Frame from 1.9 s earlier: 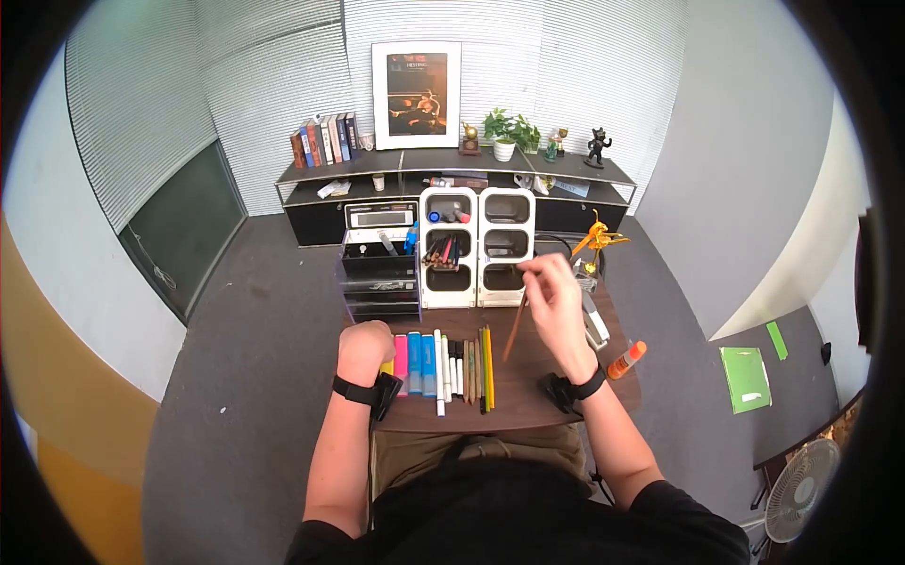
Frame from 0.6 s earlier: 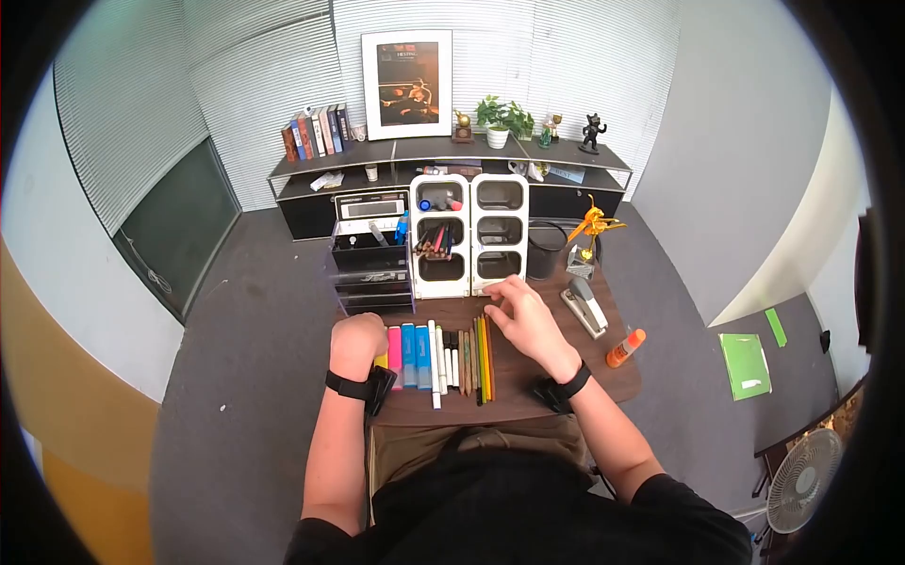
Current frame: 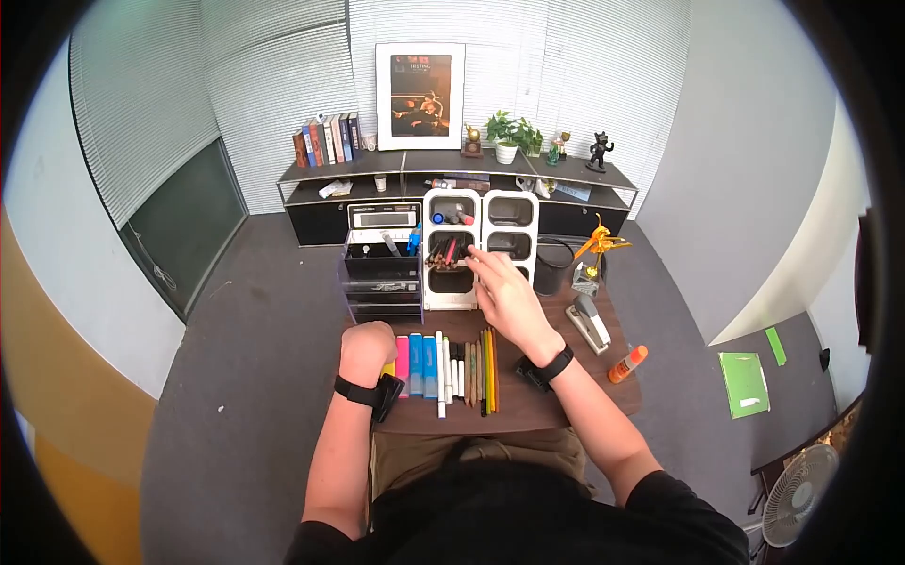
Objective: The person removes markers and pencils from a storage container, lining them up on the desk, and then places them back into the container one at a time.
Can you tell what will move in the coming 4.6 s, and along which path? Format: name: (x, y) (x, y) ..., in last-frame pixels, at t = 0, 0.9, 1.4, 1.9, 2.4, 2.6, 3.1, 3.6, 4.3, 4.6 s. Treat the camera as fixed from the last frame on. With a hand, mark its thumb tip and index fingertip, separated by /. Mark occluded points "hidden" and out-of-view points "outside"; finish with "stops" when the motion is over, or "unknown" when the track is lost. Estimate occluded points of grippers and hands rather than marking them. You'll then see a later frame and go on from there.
dark olive pencil: hidden hidden hidden hidden (539, 294) (539, 350) (505, 371) stops
right hand: (481, 288)/(470, 262) (509, 345)/(498, 333) (509, 327)/(502, 306) (477, 293)/(458, 266) (545, 263)/(547, 250) (529, 306)/(526, 298) (504, 347)/(500, 330) (507, 330)/(496, 307) (470, 286)/(457, 256) (473, 283)/(458, 261)

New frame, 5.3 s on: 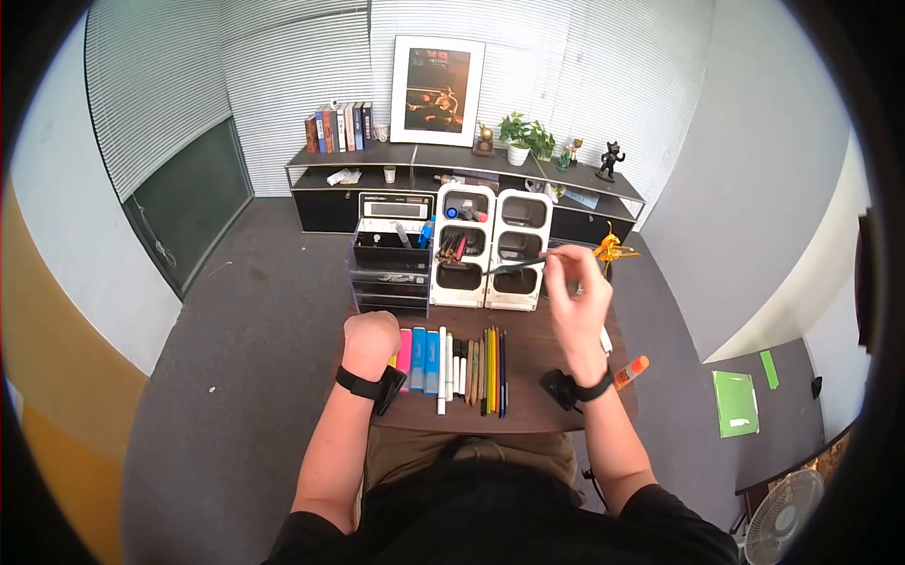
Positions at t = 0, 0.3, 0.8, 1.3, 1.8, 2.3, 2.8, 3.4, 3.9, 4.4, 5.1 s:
teal green pencil: (516, 266) (540, 327) (511, 375) stops
dark gray-brown pencil: hidden hidden hidden hidden hidden (505, 249) (578, 301) (530, 369) (527, 369) (526, 373) (526, 380)
left hand: (388, 344)/(381, 340) (395, 348)/(382, 337) (482, 297)/(463, 300) (482, 293)/(458, 303) (471, 308)/(450, 320) (481, 311)/(458, 324) (475, 315)/(455, 327) (480, 320)/(460, 331) (478, 317)/(457, 326) stops
right hand: (548, 260)/(553, 256) (555, 293)/(553, 296) (510, 335)/(515, 346) (514, 324)/(524, 326) (471, 297)/(462, 270) (495, 282)/(488, 252) (563, 292)/(562, 274) (517, 341)/(514, 322) (519, 349)/(516, 339) (511, 354)/(517, 334) (509, 356)/(514, 335)

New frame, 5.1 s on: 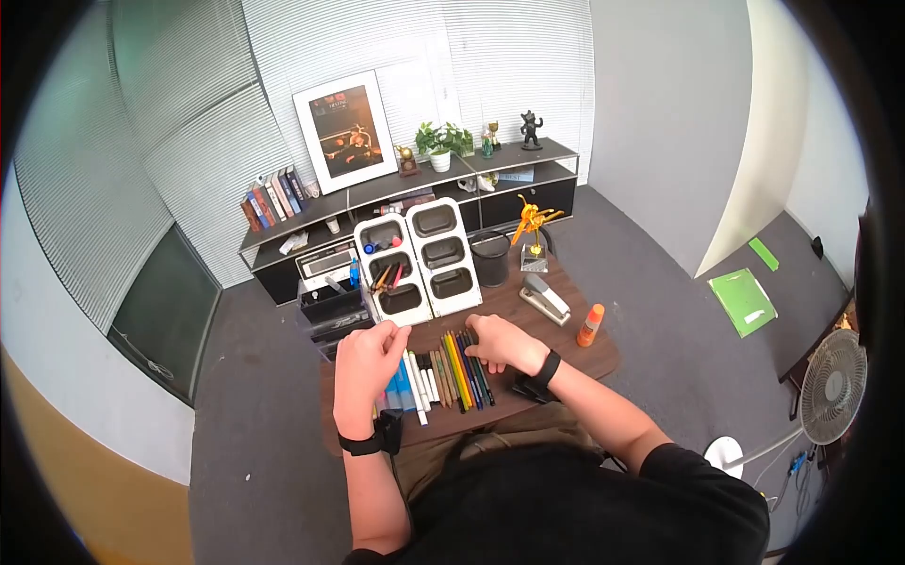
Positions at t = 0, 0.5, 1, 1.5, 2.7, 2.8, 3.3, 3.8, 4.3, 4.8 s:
pink pencil: (396, 277) (396, 278) (396, 280) (397, 277) (494, 364) (491, 365) (486, 369) stops
brown pencil: hidden hidden hidden hidden hidden hidden hidden hidden (393, 279) (480, 277)
left hand: (406, 329)/(394, 345) (403, 330)/(390, 345) (401, 331)/(389, 343) (411, 338)/(402, 351) (416, 342)/(407, 357) (418, 343)/(408, 357) (416, 344)/(406, 356) (411, 341)/(402, 352) (414, 342)/(403, 351) (419, 342)/(408, 351)
right hand: (467, 352)/(469, 332) (418, 319)/(399, 294) (416, 305)/(402, 292) (416, 307)/(396, 289) (484, 338)/(480, 330) (482, 339)/(479, 328) (477, 341)/(474, 328) (448, 335)/(444, 320) (422, 311)/(399, 284) (488, 273)/(482, 252)

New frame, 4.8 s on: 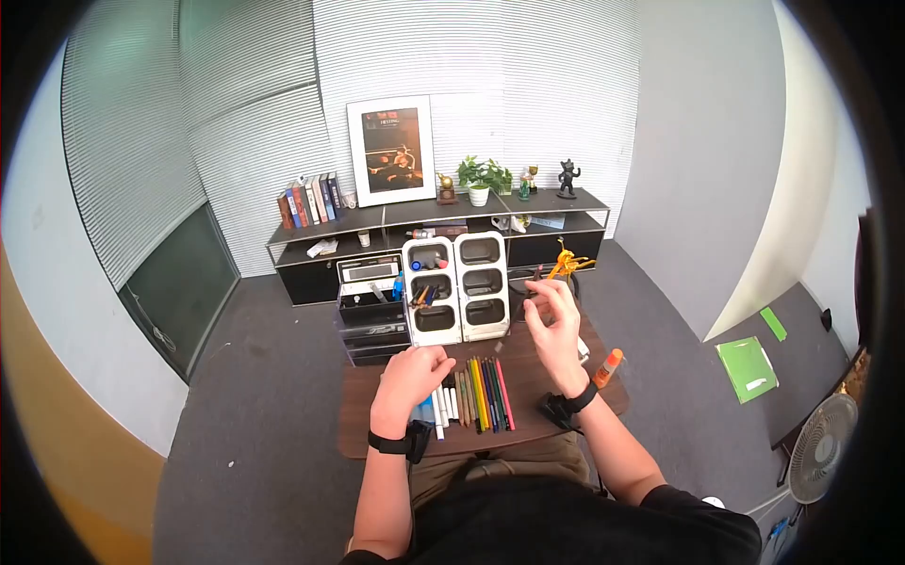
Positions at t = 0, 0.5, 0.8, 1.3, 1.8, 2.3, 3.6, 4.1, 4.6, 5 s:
brown pencil: (520, 308) (513, 365) (517, 367) (509, 393) stops
left hand: (451, 360)/(438, 367) (455, 365)/(444, 371) (455, 365)/(445, 370) (462, 395)/(461, 375) (475, 414)/(465, 364) (475, 419)/(464, 368) (473, 404)/(467, 378) (476, 405)/(470, 383) (485, 399)/(486, 375) (483, 402)/(486, 377)
right hand: (528, 305)/(526, 285) (509, 358)/(505, 352) (516, 346)/(511, 349) (511, 378)/(501, 366) (508, 380)/(505, 366) (502, 390)/(507, 376) (509, 388)/(517, 394) (505, 389)/(510, 395) (494, 387)/(515, 395) (494, 387)/(516, 394)

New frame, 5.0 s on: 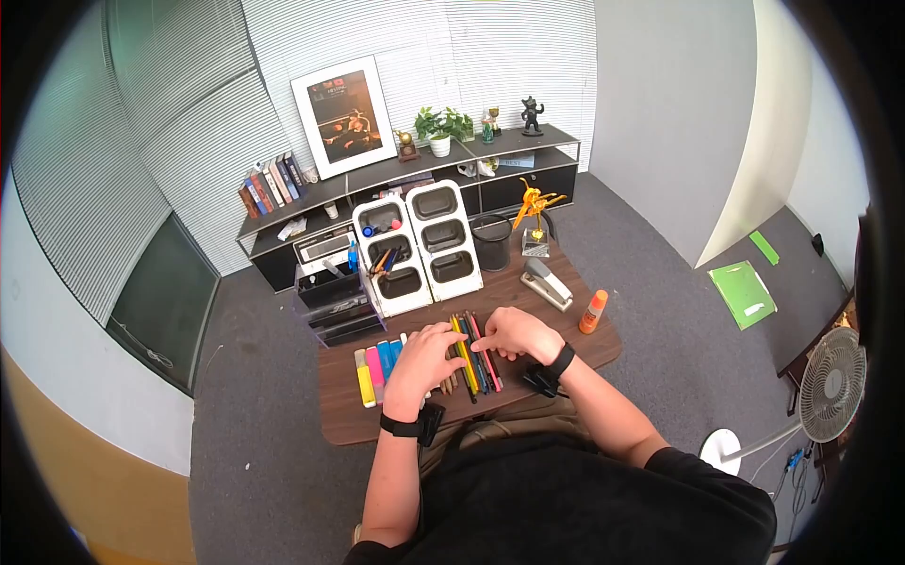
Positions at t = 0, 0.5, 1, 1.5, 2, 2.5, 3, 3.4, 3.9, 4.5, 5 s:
left hand: (463, 365)/(463, 338) (462, 365)/(462, 337) (463, 366)/(465, 338) (462, 364)/(465, 339) (461, 366)/(472, 340) (461, 366)/(472, 340) (461, 365)/(470, 340) (464, 365)/(462, 340) (468, 368)/(463, 335) (469, 410)/(458, 335) (471, 400)/(457, 331)

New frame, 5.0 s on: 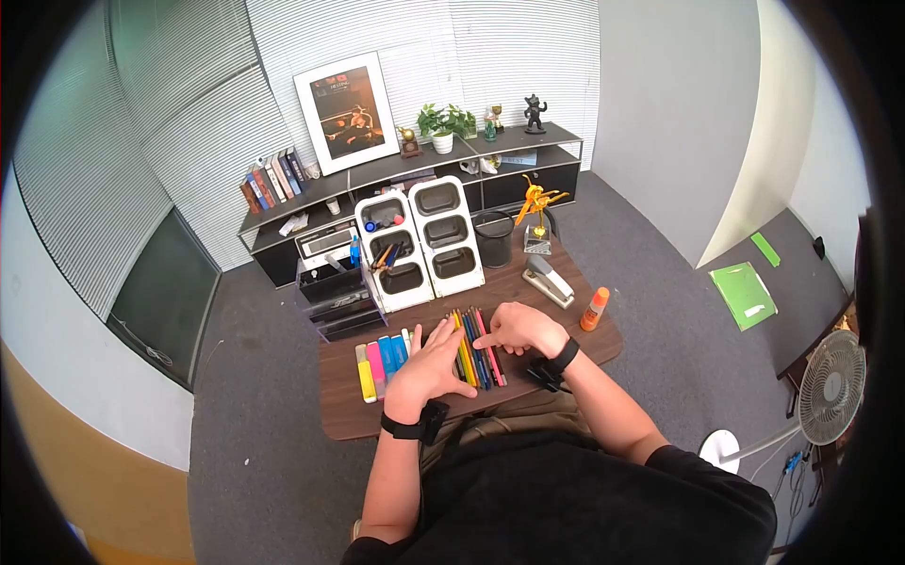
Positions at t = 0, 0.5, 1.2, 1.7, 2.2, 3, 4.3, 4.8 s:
left hand: (471, 396)/(459, 327) (478, 398)/(466, 339) (479, 391)/(468, 344) (480, 390)/(469, 344) (478, 390)/(468, 341) (467, 400)/(466, 340) (456, 382)/(456, 340) (454, 388)/(457, 343)
right hand: (476, 346)/(506, 348) (494, 387)/(488, 340) (490, 389)/(485, 345) (491, 388)/(488, 348) (506, 388)/(483, 343) (502, 385)/(487, 344) (494, 386)/(485, 343) (494, 387)/(485, 345)

